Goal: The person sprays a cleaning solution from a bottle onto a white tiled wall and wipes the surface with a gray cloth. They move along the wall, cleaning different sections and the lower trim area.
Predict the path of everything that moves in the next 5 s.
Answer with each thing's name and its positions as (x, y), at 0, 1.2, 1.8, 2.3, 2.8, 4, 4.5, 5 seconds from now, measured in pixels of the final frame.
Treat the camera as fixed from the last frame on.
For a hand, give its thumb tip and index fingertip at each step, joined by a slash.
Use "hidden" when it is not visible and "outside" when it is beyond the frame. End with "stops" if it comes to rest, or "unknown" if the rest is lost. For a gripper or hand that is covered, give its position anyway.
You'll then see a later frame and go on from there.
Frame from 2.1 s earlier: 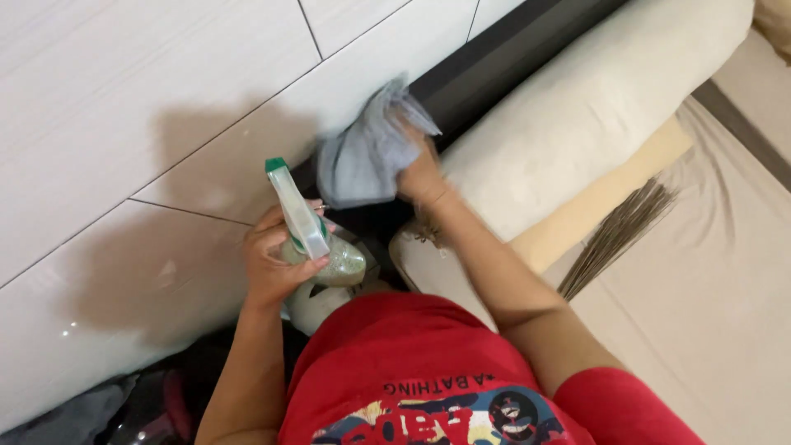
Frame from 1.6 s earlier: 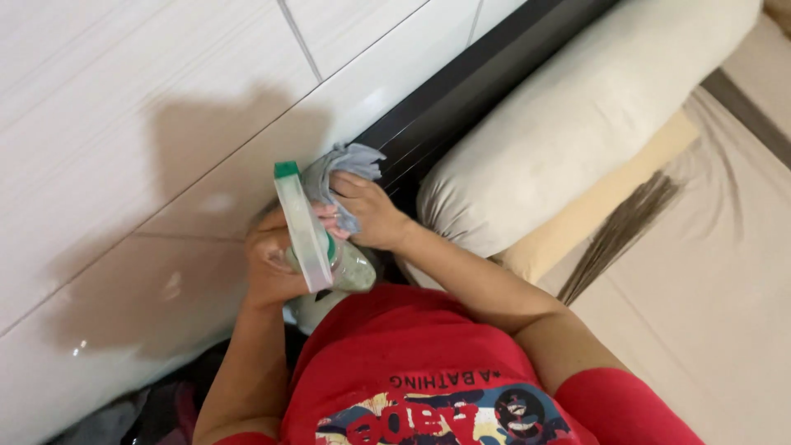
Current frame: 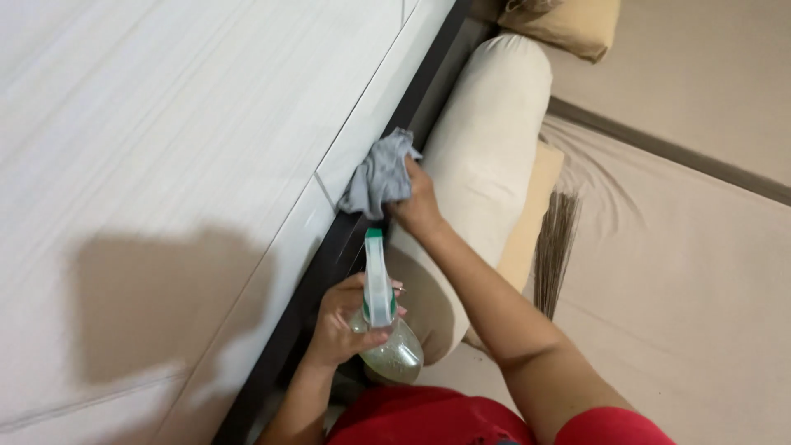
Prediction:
clear spray bottle with green nozzle: (386, 324) hidden hidden (314, 266) (359, 272) outside outside outside
gray cloth: (381, 176) outside outside outside (369, 165) (242, 306) (244, 316) (237, 339)
small metal coin: (398, 290) hidden hidden hidden hidden (234, 415) (219, 411) (192, 422)
right hand: (384, 174)/(377, 162) outside outside outside (356, 190)/(353, 175) (261, 281)/(253, 293) (242, 321)/(241, 323) (227, 337)/(240, 334)

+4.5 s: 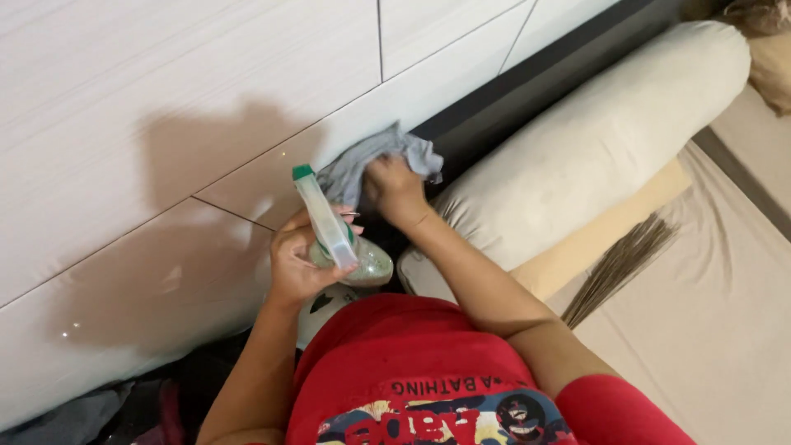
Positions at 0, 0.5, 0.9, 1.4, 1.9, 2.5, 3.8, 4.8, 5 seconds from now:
clear spray bottle with green nozzle: (342, 247) (321, 243) (346, 247) (364, 226) (378, 225) stops
gray cloth: (377, 161) (372, 173) (396, 211) (401, 197) (405, 205) (405, 185) stops
small metal coin: (351, 214) (329, 209) (351, 198) (378, 184) (404, 170) (449, 104) (423, 116) (445, 104) (431, 115)
left hand: (358, 268)/(352, 241) (341, 265)/(330, 223) (351, 269)/(360, 221) (370, 254)/(385, 206) (389, 245)/(396, 202) (384, 246)/(388, 215) (384, 247)/(376, 221) (375, 246)/(381, 203) (378, 245)/(384, 210)
right hand: (373, 165)/(372, 165) (364, 167)/(376, 170) (388, 203)/(397, 201) (417, 187)/(417, 170) (407, 169)/(411, 164) (447, 109)/(452, 104) (432, 100)/(441, 101) (440, 109)/(445, 106) (437, 110)/(443, 108)

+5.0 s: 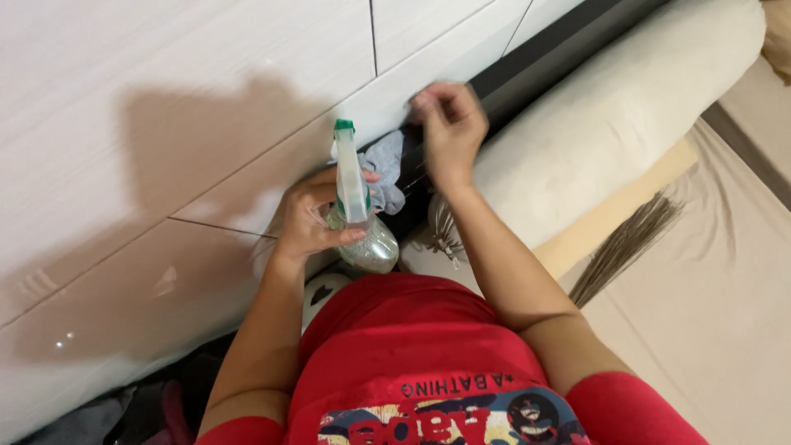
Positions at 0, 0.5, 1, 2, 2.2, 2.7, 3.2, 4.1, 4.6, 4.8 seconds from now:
clear spray bottle with green nozzle: (358, 215) (357, 214) (354, 218) (356, 211) (356, 212) (358, 212) (359, 216) (348, 229) (331, 246) (323, 252)
gray cloth: (384, 173) (384, 172) (386, 176) (382, 170) (381, 172) (384, 172) (388, 174) (378, 183) (356, 202) (346, 208)
small metal coin: (414, 100) (417, 101) (410, 102) (386, 113) (377, 120) (386, 116) (404, 103) (415, 100) (351, 148) (341, 157)
left hand: (366, 236)/(371, 201) (370, 238)/(364, 213) (365, 240)/(361, 213) (365, 229)/(361, 204) (367, 229)/(363, 203) (366, 230)/(363, 208) (365, 236)/(371, 203) (361, 246)/(360, 217) (346, 267)/(345, 230) (338, 271)/(336, 236)
right hand: (420, 95)/(425, 92) (411, 100)/(418, 104) (405, 97)/(411, 101) (395, 102)/(401, 102) (383, 111)/(390, 111) (394, 104)/(398, 105) (425, 90)/(427, 84) (404, 101)/(411, 106) (348, 152)/(353, 152) (340, 157)/(347, 155)

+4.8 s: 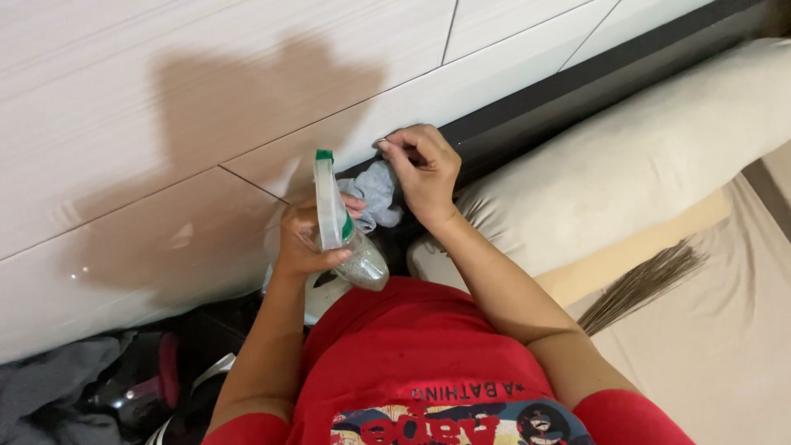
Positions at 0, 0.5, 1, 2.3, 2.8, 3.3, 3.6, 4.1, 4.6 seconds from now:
clear spray bottle with green nozzle: (345, 235) (344, 236) (337, 233) (340, 238) (333, 254) (410, 218) (415, 212) (364, 223) (349, 223)
gray cloth: (374, 195) (371, 198) (368, 203) (368, 209) (363, 219) (433, 198) (436, 196) (397, 195) (519, 75)
small metal coin: (378, 143) (373, 146) (368, 148) hidden (406, 91) (429, 155) (434, 161) hidden hidden
left hand: (357, 256)/(359, 221) (355, 260)/(356, 225) (353, 252)/(355, 220) (351, 254)/(354, 225) (342, 274)/(347, 236) (421, 240)/(427, 194) (429, 237)/(435, 177) (383, 240)/(369, 182) (360, 246)/(354, 164)
right hand: (378, 144)/(385, 142) (376, 144)/(378, 142) (375, 143)/(376, 141) (370, 133)/(371, 128) (401, 94)/(403, 94) (417, 162)/(426, 157) (435, 166)/(440, 162) (396, 208)/(391, 172) (482, 97)/(515, 78)

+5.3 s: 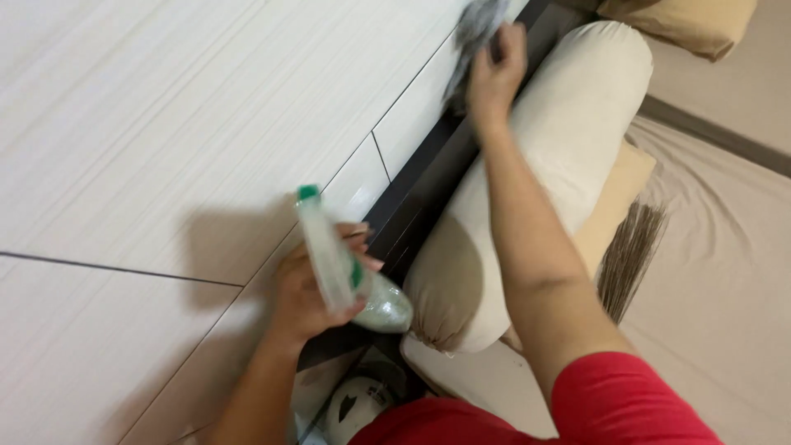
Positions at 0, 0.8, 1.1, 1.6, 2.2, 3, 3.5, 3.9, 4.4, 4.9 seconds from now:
clear spray bottle with green nozzle: (353, 277) (415, 225) (429, 207) (436, 186) (435, 183) (435, 236) (411, 218) (407, 224) (399, 223) (388, 228)
gray cloth: (475, 43) (386, 173) (394, 165) (383, 171) (380, 173) (396, 182) (404, 184) (411, 187) (398, 188) (388, 192)
small metal coin: (357, 234) (428, 186) (425, 182) (419, 177) (412, 171) hidden hidden (427, 169) (440, 54) (428, 47)
left hand: (370, 309)/(361, 250) (431, 244)/(422, 209) (438, 227)/(428, 188) (436, 208)/(425, 175) (437, 220)/(417, 175) (444, 259)/(431, 193) (438, 247)/(433, 191) (425, 248)/(424, 180) (413, 243)/(396, 170) (406, 247)/(403, 196)
right hand: (478, 49)/(491, 24) (427, 206)/(421, 175) (397, 204)/(406, 156) (415, 155)/(410, 154) (419, 138)/(411, 154) (418, 203)/(418, 194) (433, 258)/(415, 164) (429, 175)/(435, 169) (445, 59)/(445, 51) (433, 42)/(434, 37)

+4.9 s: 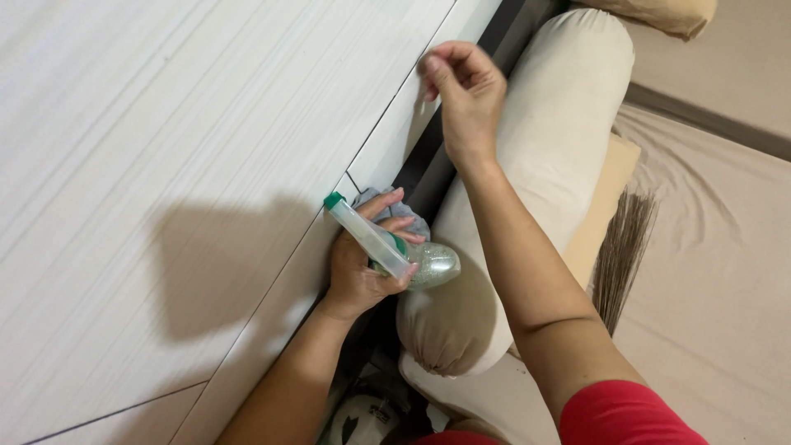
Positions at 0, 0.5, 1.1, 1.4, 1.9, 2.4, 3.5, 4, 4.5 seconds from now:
clear spray bottle with green nozzle: (395, 251) (396, 249) (394, 251) (394, 258) (398, 253) (402, 255) (402, 237) (394, 226) (383, 231)
gray cloth: (393, 214) (394, 211) (391, 212) (389, 221) (391, 214) (392, 216) (402, 197) (388, 184) (377, 189)
small metal coin: (425, 63) (426, 56) (422, 58) (396, 100) (402, 87) (370, 151) (391, 130) (382, 115) (360, 142)
left hand: (415, 269)/(408, 217) (416, 271)/(404, 213) (414, 276)/(392, 203) (415, 274)/(401, 214) (416, 275)/(397, 205) (423, 264)/(414, 222) (424, 247)/(415, 203) (417, 226)/(389, 174) (411, 226)/(380, 195)
right hand: (431, 58)/(431, 53) (424, 66)/(426, 58) (421, 71)/(421, 63) (406, 87)/(410, 77) (401, 97)/(405, 88) (372, 137)/(381, 130) (391, 133)/(395, 127) (380, 122)/(382, 118) (371, 130)/(372, 123)

